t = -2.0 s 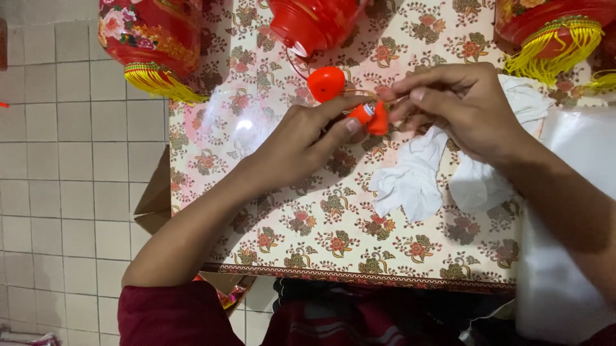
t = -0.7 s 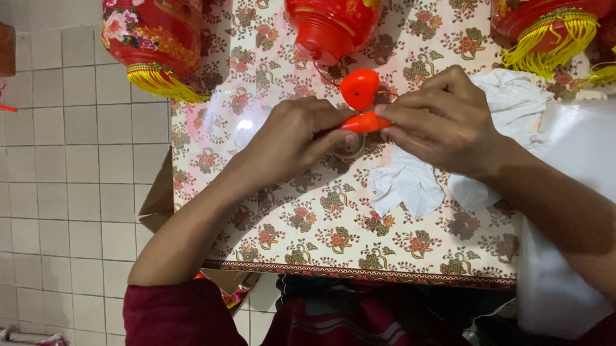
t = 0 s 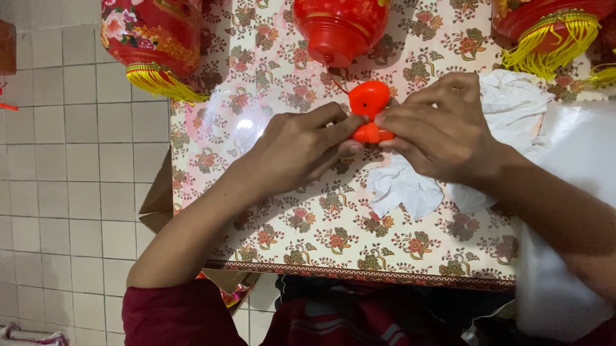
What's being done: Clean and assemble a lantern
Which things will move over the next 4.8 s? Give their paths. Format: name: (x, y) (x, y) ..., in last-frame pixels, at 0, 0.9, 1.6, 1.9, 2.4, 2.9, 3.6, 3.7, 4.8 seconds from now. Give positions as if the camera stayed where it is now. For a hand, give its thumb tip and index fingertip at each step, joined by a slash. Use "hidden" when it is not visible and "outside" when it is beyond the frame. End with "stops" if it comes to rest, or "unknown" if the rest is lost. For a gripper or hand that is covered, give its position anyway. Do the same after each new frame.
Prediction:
orange handle cap: (381, 133) (390, 130) (394, 132) (397, 129) (395, 129) (395, 129) (396, 125) (396, 126) (392, 132)
left hand: (359, 143)/(363, 126) (352, 126)/(334, 122) (372, 151)/(343, 126) (351, 128)/(352, 121) (368, 137)/(353, 122) (365, 140)/(346, 120) (359, 132)/(344, 120) (341, 127)/(345, 120) (338, 128)/(344, 131)
right hand: (381, 140)/(382, 126) (391, 140)/(391, 121) (396, 141)/(399, 123) (397, 138)/(401, 120) (393, 137)/(396, 120) (395, 137)/(401, 120) (395, 133)/(401, 117) (395, 134)/(401, 117) (391, 142)/(399, 126)

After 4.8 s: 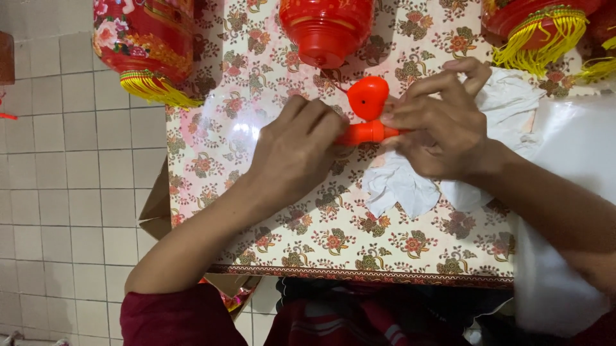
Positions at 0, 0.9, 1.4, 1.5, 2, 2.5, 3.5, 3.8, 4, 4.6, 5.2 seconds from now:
red lantern with child picture: (326, 25) (326, 25) (331, 15) (338, 17) (372, 47) (414, 43) (406, 51) (393, 59) (392, 53) (386, 28) (360, 28)
orange tube handle: (350, 136) (348, 124) (283, 94) (287, 105) (281, 144) (301, 79) (298, 87) (292, 89) (292, 80) (263, 46) (301, 120)
orange handle cap: (384, 131) (379, 121) (293, 84) (290, 94) (271, 114) (314, 41) (312, 37) (304, 40) (307, 27) (282, 26) (328, 116)
left hand: (331, 128)/(337, 131) (348, 123)/(345, 100) (272, 116)/(308, 80) (270, 121)/(315, 92) (246, 142)/(307, 165) (299, 97)/(306, 48) (291, 90)/(315, 46) (285, 87)/(312, 48) (284, 84)/(302, 38) (269, 53)/(260, 15) (308, 123)/(303, 124)
right hand: (383, 140)/(391, 125) (379, 131)/(391, 116) (408, 85)/(410, 35) (373, 96)/(405, 32) (374, 91)/(442, 20) (448, 90)/outside (455, 91)/outside (455, 82)/outside (454, 75)/outside (373, 80)/(480, 7) (407, 70)/(416, 28)

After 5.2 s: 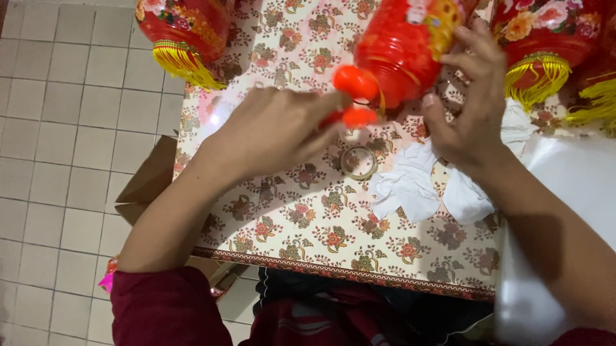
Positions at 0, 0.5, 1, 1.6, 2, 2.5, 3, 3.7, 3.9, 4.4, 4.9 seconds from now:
red lantern with child picture: (414, 43) (440, 55) (416, 52) stops
orange tube handle: (335, 117) (354, 186) (375, 151) (379, 139) (375, 143) (377, 144) (378, 141) (381, 140) (376, 145) (381, 136) (381, 139)
orange handle cap: (360, 117) (380, 202) (397, 155) (400, 142) (393, 145) (398, 147) (394, 145) (397, 143) stops
left hand: (342, 121)/(334, 122) (359, 211)/(376, 188) (376, 152)/(379, 135) (374, 141)/(383, 127) (381, 144)/(376, 141) (371, 161)/(391, 126) (379, 153)/(386, 127) (382, 145)/(389, 131) (388, 153)/(386, 134) (368, 140)/(386, 124) (380, 137)/(369, 150)
right hand: (431, 90)/(445, 56) (433, 132)/(449, 94) (394, 180)/(396, 134) (391, 155)/(397, 131) (383, 156)/(394, 137) (393, 159)/(399, 139) (389, 147)/(399, 143) (407, 146)/(404, 150) (399, 153)/(407, 148) (397, 148)/(402, 142) (394, 145)/(394, 140)

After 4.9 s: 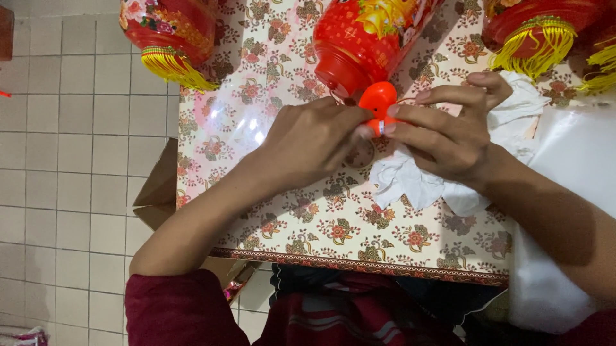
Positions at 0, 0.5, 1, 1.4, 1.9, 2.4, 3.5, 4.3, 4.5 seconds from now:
orange tube handle: (371, 128) (364, 127) (351, 124) (356, 127) (340, 79) (330, 79) (289, 37) (341, 91) (346, 91)
orange handle cap: (392, 126) (395, 119) (397, 123) (399, 126) (401, 121) (403, 115) (403, 115) (403, 115) (388, 120)
blue and white battery: (381, 128) (371, 131) (358, 127) (374, 122) (388, 118) (358, 157) (354, 151) stops
blue and white battery: hidden hidden hidden hidden hidden hidden (379, 137) (361, 158) (361, 158)
left hand: (368, 126)/(361, 139) (365, 139)/(376, 121) (349, 131)/(368, 116) (372, 132)/(379, 120) (343, 79)/(337, 61) (327, 90)/(330, 62) (268, 46)/(282, 40) (337, 86)/(349, 80) (348, 91)/(355, 84)
right hand: (387, 132)/(386, 127) (389, 115)/(389, 109) (384, 125)/(392, 123) (384, 153)/(387, 118) (406, 117)/(405, 106) (377, 150)/(366, 144) (394, 130)/(386, 125) (419, 110)/(389, 111) (399, 124)/(379, 112)

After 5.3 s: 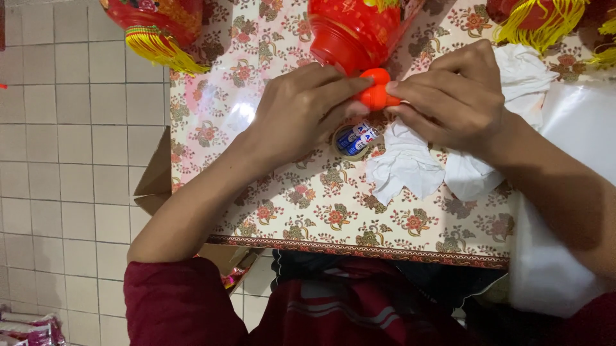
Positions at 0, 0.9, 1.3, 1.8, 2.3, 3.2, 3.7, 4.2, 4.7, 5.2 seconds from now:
red lantern with child picture: (361, 27) (361, 27) (361, 27) (361, 27) (361, 27) (361, 27) (374, 31) (334, 20) (359, 27) (359, 30)
orange tube handle: (363, 95) (354, 88) (354, 87) (353, 85) (355, 89) (367, 93) (302, 41) (264, 10) hidden hidden
orange handle cap: (385, 96) (400, 90) (404, 86) (406, 84) (408, 87) (404, 92) (331, 40) (270, 5) hidden hidden
crumpled white cloths: (454, 156) (454, 156) (454, 156) (454, 156) (454, 156) (454, 156) (454, 156) (454, 156) (463, 147) (466, 141)
left hand: (367, 106)/(370, 78) (359, 88)/(345, 73) (372, 100)/(349, 72) (360, 82)/(350, 71) (369, 89)/(349, 74) (362, 96)/(358, 80) (351, 79)/(304, 31) (344, 56)/outside (297, 62)/outside (295, 63)/outside
right hand: (387, 99)/(389, 85) (402, 97)/(407, 75) (411, 97)/(415, 71) (411, 97)/(415, 70) (412, 100)/(413, 72) (412, 100)/(412, 78) (434, 47)/(429, 14) (368, 141)/(353, 105) (414, 153)/(416, 105) (436, 160)/(430, 92)

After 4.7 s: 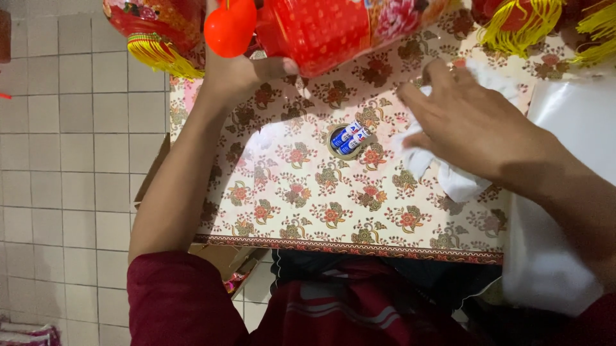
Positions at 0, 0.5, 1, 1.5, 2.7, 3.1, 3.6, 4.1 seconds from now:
red lantern with child picture: (351, 29) (351, 31) (359, 30) (359, 33) (355, 48) (341, 44) (327, 41) (335, 25)
orange tube handle: hidden hidden hidden (260, 13) (262, 10) outside outside outside
crumpled white cloths: (452, 139) (456, 134) (430, 130) (326, 36) outside outside (335, 19) (312, 51)
left hand: (294, 64)/outside (291, 64)/outside (297, 72)/outside (312, 90)/(286, 1) (295, 105)/outside (291, 90)/outside (285, 84)/outside (282, 73)/(277, 14)
right hand: (408, 149)/(409, 103) (429, 155)/(422, 91) (423, 111)/(417, 122) (333, 27)/outside outside outside/(389, 26) (364, 28)/outside (325, 75)/(298, 11)

